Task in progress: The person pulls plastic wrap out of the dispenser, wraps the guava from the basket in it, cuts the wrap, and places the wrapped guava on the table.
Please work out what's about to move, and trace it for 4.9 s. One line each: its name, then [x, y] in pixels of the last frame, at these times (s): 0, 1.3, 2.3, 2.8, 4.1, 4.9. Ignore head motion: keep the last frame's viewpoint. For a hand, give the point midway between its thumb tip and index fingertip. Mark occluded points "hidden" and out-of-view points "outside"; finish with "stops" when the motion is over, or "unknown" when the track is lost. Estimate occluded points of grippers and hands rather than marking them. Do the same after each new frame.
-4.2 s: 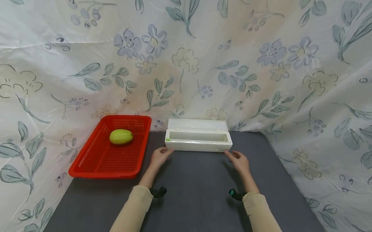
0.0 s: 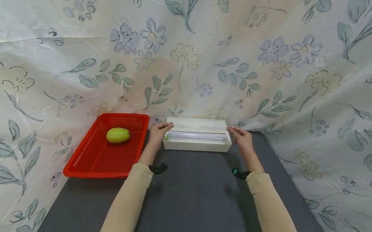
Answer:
clear plastic wrap sheet: [198, 131] [199, 126] [200, 121] [201, 119] [201, 112] [202, 120]
left hand: [173, 124] [174, 115] [174, 106] [174, 102] [173, 91] [173, 103]
right hand: [231, 128] [234, 118] [237, 109] [239, 104] [244, 93] [244, 106]

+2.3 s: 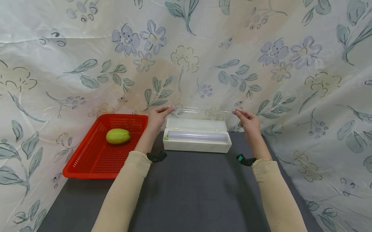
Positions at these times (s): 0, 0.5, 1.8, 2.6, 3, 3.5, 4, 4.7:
clear plastic wrap sheet: [201, 122] [201, 120] [202, 113] [203, 121] [203, 125] [202, 131] [203, 140] [202, 156]
left hand: [174, 107] [175, 103] [174, 92] [174, 104] [174, 112] [173, 123] [170, 138] [167, 163]
right hand: [237, 110] [240, 106] [244, 94] [245, 107] [246, 113] [247, 124] [248, 140] [246, 167]

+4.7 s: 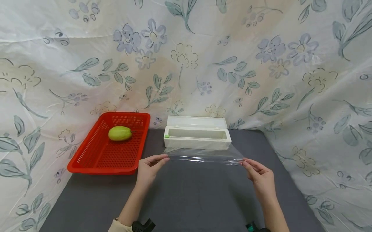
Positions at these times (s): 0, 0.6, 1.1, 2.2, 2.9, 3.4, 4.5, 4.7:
clear plastic wrap sheet: [202, 151] [200, 161] [200, 166] [199, 170] stops
left hand: [168, 158] [167, 176] [169, 187] [168, 192] [170, 191] [166, 185] [159, 167] [158, 164]
right hand: [244, 162] [239, 177] [237, 187] [235, 187] [229, 188] stops

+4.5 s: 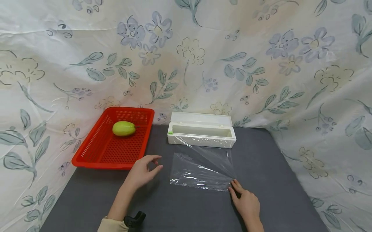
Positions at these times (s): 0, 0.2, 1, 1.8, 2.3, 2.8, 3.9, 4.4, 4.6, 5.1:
left hand: [162, 164] [161, 161] [145, 145] [133, 134] [128, 130] [126, 126] [122, 127] stops

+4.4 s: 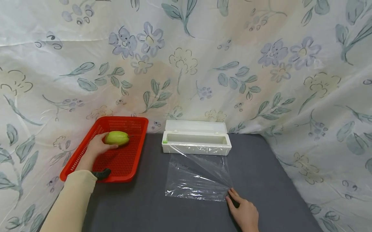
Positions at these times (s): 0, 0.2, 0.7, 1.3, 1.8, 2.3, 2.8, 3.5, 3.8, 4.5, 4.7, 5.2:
green guava: [117, 139] [117, 139] [118, 139] [118, 138] [118, 139] [119, 139] [117, 135] [118, 131] [119, 131] [122, 134] [124, 135] [130, 140]
left hand: [113, 139] [114, 140] [115, 139] [115, 138] [116, 141] [118, 141] [117, 138] [117, 133] [118, 132] [121, 135] [122, 136] [128, 141]

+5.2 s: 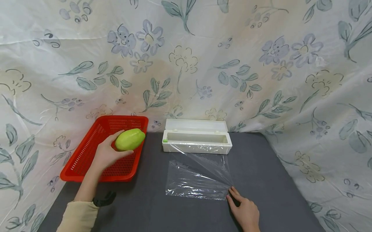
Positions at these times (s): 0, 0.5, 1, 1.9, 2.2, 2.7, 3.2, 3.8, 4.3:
green guava: [130, 140] [140, 146] [153, 154] [177, 160] [183, 162] [195, 164] [199, 163] [202, 165] [201, 166]
left hand: [128, 140] [138, 147] [151, 155] [176, 161] [183, 163] [194, 164] [199, 163] [202, 166] [201, 166]

